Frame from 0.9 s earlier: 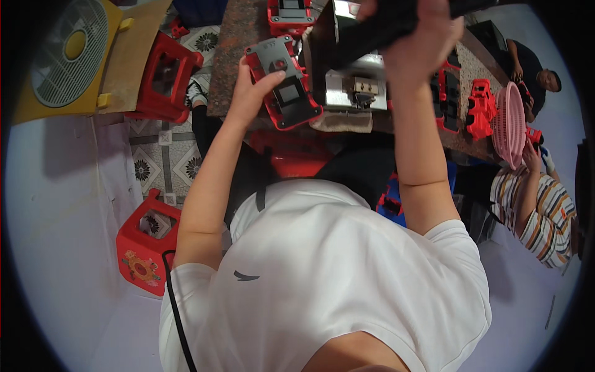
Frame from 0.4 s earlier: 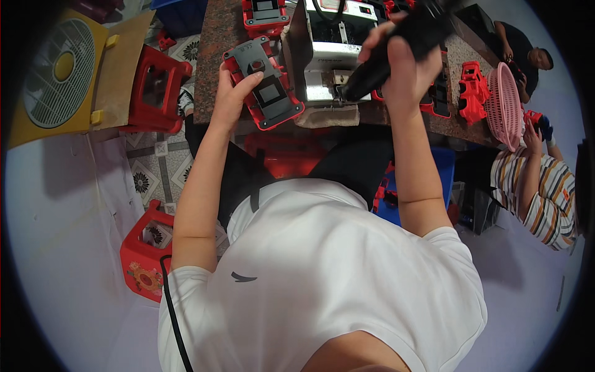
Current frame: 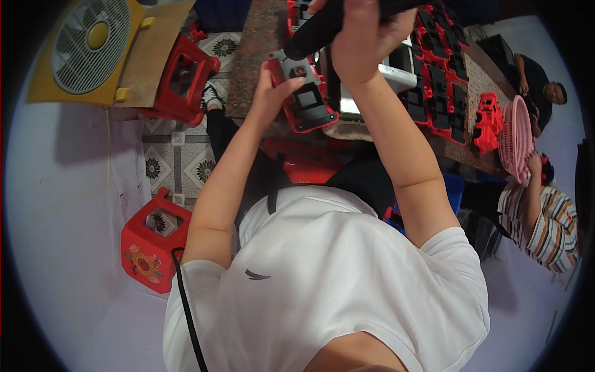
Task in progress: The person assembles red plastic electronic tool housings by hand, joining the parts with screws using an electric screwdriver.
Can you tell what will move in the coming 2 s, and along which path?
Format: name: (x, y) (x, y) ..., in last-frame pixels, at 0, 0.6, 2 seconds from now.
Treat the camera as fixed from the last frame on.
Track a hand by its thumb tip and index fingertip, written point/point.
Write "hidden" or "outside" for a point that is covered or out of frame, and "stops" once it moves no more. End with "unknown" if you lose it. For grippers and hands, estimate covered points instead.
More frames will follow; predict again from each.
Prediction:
red plastic housing with grey and black panel: (303, 88) (304, 89) (273, 67)
black electric screwdriver: (344, 17) (270, 9) (397, 105)
left hand: (301, 79)/(285, 59) (303, 80)/(282, 56) (268, 59)/(276, 24)
right hand: outside outside (382, 101)/(395, 89)

